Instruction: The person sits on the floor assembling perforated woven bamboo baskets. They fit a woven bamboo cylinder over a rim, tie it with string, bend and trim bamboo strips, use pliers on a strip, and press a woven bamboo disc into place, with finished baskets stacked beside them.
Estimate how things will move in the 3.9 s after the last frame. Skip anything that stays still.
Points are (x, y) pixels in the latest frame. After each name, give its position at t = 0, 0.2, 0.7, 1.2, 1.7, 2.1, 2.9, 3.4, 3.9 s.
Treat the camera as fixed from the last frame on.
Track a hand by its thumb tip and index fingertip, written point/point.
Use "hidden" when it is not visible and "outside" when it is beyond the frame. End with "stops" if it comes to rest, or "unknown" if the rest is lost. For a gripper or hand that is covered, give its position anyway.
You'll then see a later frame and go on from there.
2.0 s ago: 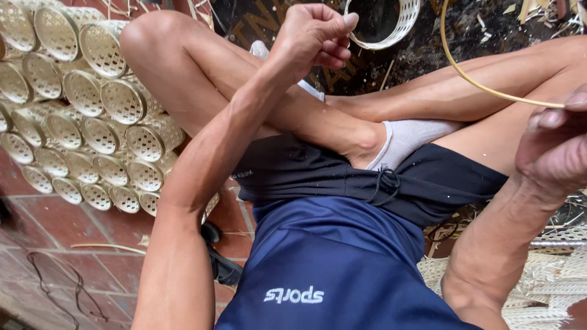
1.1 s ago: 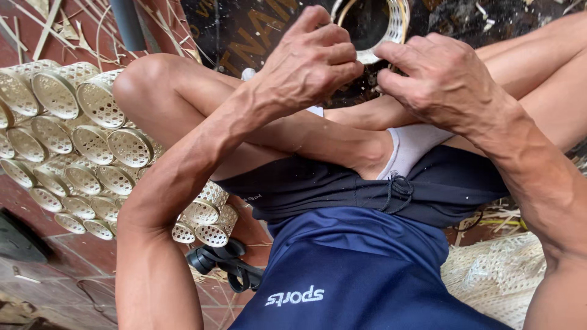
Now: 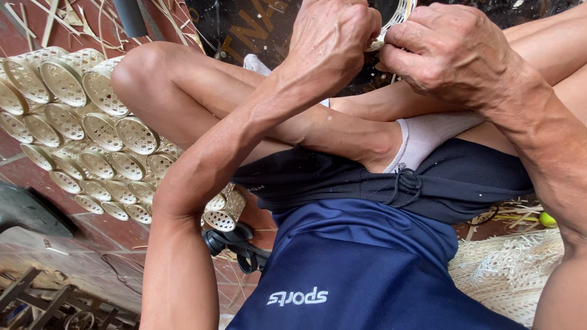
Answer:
perforated woven bamboo cylinder: (393, 16) (392, 15) (376, 50) (374, 50) (372, 52) (374, 42) (357, 11) (375, 15) (377, 12)
curved bamboo rim strip: hidden hidden hidden hidden hidden hidden (338, 6) outside outside
left hand: (366, 46)/(359, 42) (370, 46)/(365, 43) (368, 53)/(366, 48) (355, 67)/(358, 62) (355, 64)/(357, 61) (355, 61)/(356, 58) (357, 70)/(367, 48) (360, 82)/(367, 51) (363, 77)/(370, 49)

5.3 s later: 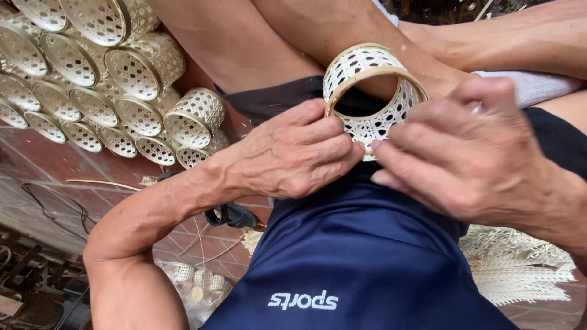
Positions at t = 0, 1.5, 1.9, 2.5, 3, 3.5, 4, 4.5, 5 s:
perforated woven bamboo cylinder: (371, 99) (365, 108) (373, 98) (374, 105) (370, 105) (361, 108) (363, 95) (368, 101) (363, 97)
curved bamboo rim strip: (374, 72) (340, 79) (378, 74) (378, 91) (374, 105) (339, 98) (362, 61) (371, 99) (366, 104)
left hand: (334, 164)/(354, 143) (342, 156)/(366, 144) (342, 158)/(356, 149) (340, 165)/(354, 153) (335, 165)/(352, 154) (338, 159)/(357, 153) (336, 145)/(354, 142) (318, 157)/(337, 143) (322, 157)/(331, 134)
right hand: (389, 176)/(389, 146) (373, 83)/(397, 79) (406, 155)/(393, 139) (401, 155)/(394, 148) (400, 163)/(391, 151) (352, 117)/(378, 88) (343, 126)/(356, 81) (394, 157)/(390, 146) (388, 160)/(384, 144)

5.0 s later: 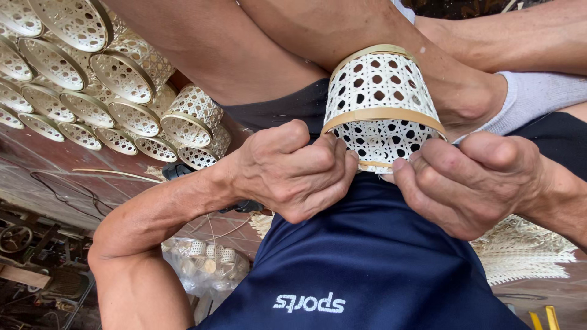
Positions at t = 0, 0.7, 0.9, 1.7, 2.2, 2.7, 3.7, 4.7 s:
perforated woven bamboo cylinder: (381, 105) (380, 108) (383, 106) (383, 104) (391, 100) (391, 106) (428, 106) (449, 57)
curved bamboo rim strip: (383, 114) (381, 122) (383, 123) (384, 117) (395, 95) (401, 91) (471, 64) outside
left hand: (334, 172)/(344, 151) (344, 169)/(339, 167) (343, 163)/(341, 163) (349, 179)/(370, 150) (363, 173)/(385, 142) (365, 178)/(388, 162) (409, 65)/(437, 10) (428, 3)/outside
right hand: (406, 175)/(402, 158) (413, 177)/(404, 163) (400, 169)/(406, 163) (407, 173)/(407, 166) (415, 163)/(417, 159) (431, 162)/(415, 158) (471, 81)/(480, 59) (514, 5)/(547, 31)

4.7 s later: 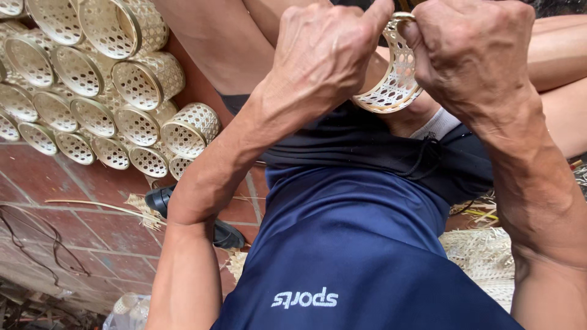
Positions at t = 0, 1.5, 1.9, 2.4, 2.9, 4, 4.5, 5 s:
perforated woven bamboo cylinder: (387, 66) (375, 55) outside outside outside outside outside outside
curved bamboo rim strip: (396, 18) (393, 13) outside outside outside outside outside outside
left hand: (370, 35)/(376, 10) (347, 11)/outside outside outside outside outside outside outside
right hand: (422, 38)/(443, 51) (402, 40)/(402, 23) outside outside outside outside unknown

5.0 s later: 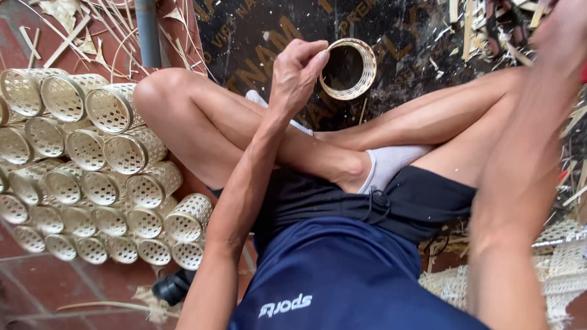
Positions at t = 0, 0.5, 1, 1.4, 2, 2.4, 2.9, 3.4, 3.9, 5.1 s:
perforated woven bamboo cylinder: (347, 69) (347, 72) (350, 74) (350, 70) (349, 71) (342, 79) (350, 85) (351, 85) (359, 78) (353, 62)
woven bamboo disc: hidden (348, 70) (351, 71) (350, 68) (349, 68) (342, 78) (350, 85) (350, 85) (359, 77) (353, 61)
left hand: (323, 58)/(322, 48) (322, 63)/(322, 45) (331, 72)/(328, 48) (338, 81)/(326, 46) (341, 87)/(326, 47) (347, 92)/(318, 56) (352, 73)/(338, 43) (352, 63)/(354, 49) (345, 58)/(342, 43) (333, 72)/(327, 43)

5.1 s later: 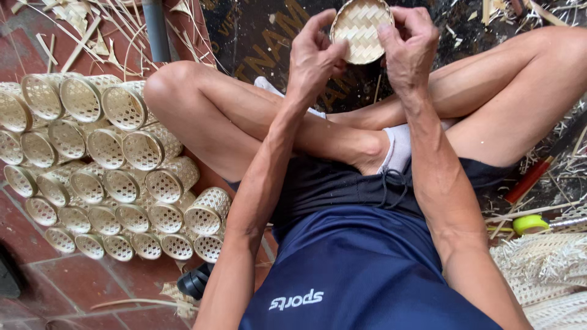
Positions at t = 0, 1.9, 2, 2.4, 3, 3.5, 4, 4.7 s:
gray plastic pipe: (156, 27) outside (183, 17) (401, 33) (444, 70) (523, 171) (450, 26) (529, 175)
long thin bamboo strip: hidden hidden outside (542, 46) (519, 188) (426, 126) (419, 126) (431, 220)
left hand: (342, 46)/(335, 17) (129, 37)/(137, 7) (196, 40)/(200, 13) (375, 79)/(393, 52) (396, 105)/(422, 126) (412, 192)/(448, 219) (397, 84)/(395, 29) (417, 199)/(454, 229)

